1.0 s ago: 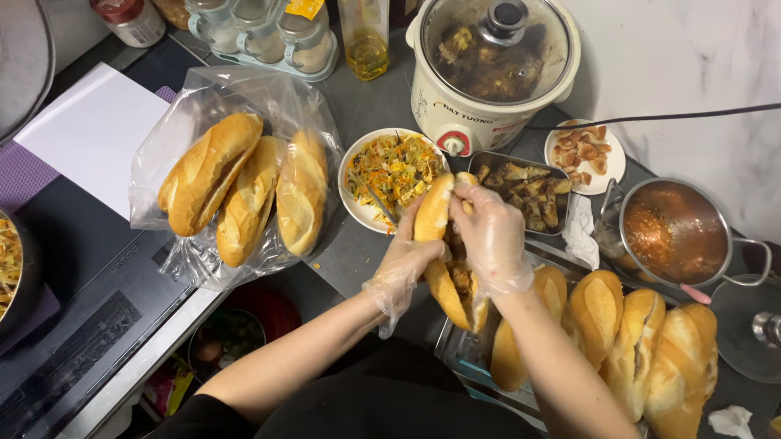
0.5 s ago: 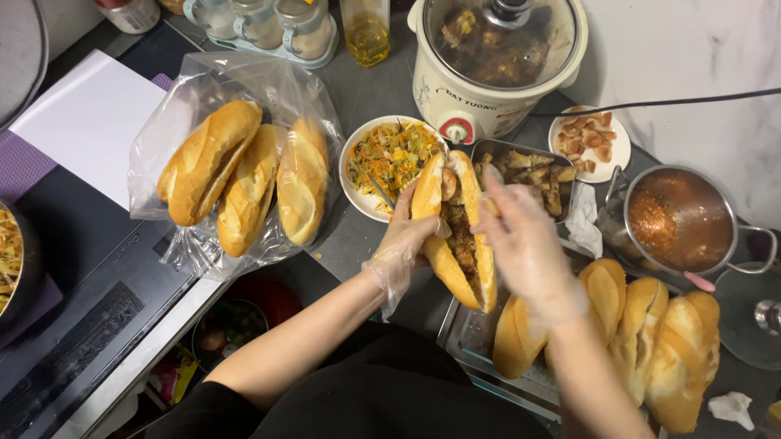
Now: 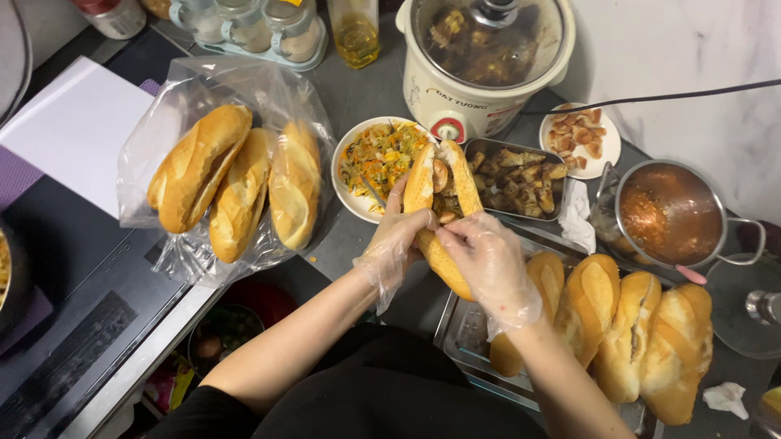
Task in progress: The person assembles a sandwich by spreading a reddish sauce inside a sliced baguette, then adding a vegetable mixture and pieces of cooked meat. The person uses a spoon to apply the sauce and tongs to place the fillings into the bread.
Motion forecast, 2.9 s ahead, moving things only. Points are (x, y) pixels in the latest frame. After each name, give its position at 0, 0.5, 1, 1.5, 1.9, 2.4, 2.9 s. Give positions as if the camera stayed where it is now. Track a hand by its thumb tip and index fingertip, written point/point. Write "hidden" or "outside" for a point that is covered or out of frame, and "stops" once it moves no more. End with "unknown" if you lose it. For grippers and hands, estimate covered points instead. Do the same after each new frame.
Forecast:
split baguette filled with meat: (447, 219) (451, 231) (455, 225) (440, 202) (442, 212) (450, 210) (448, 208)
reddish sausage slice: (439, 174) (451, 187) (447, 180) (425, 160) (433, 168) stops
reddish sausage slice: hidden hidden hidden (568, 140) (446, 235) (453, 243) (453, 245)
left hand: (434, 223)/(411, 179) (443, 233)/(420, 188) (446, 224)/(417, 181) (425, 202)/(405, 162) (429, 213)/(405, 170) (435, 213)/(414, 162) (435, 214)/(413, 162)
right hand: (430, 238)/(443, 234) (445, 236)/(448, 226) (578, 177)/(582, 167) (580, 150)/(571, 139) (455, 246)/(446, 240) (501, 241)/(488, 225) (459, 260)/(485, 208)

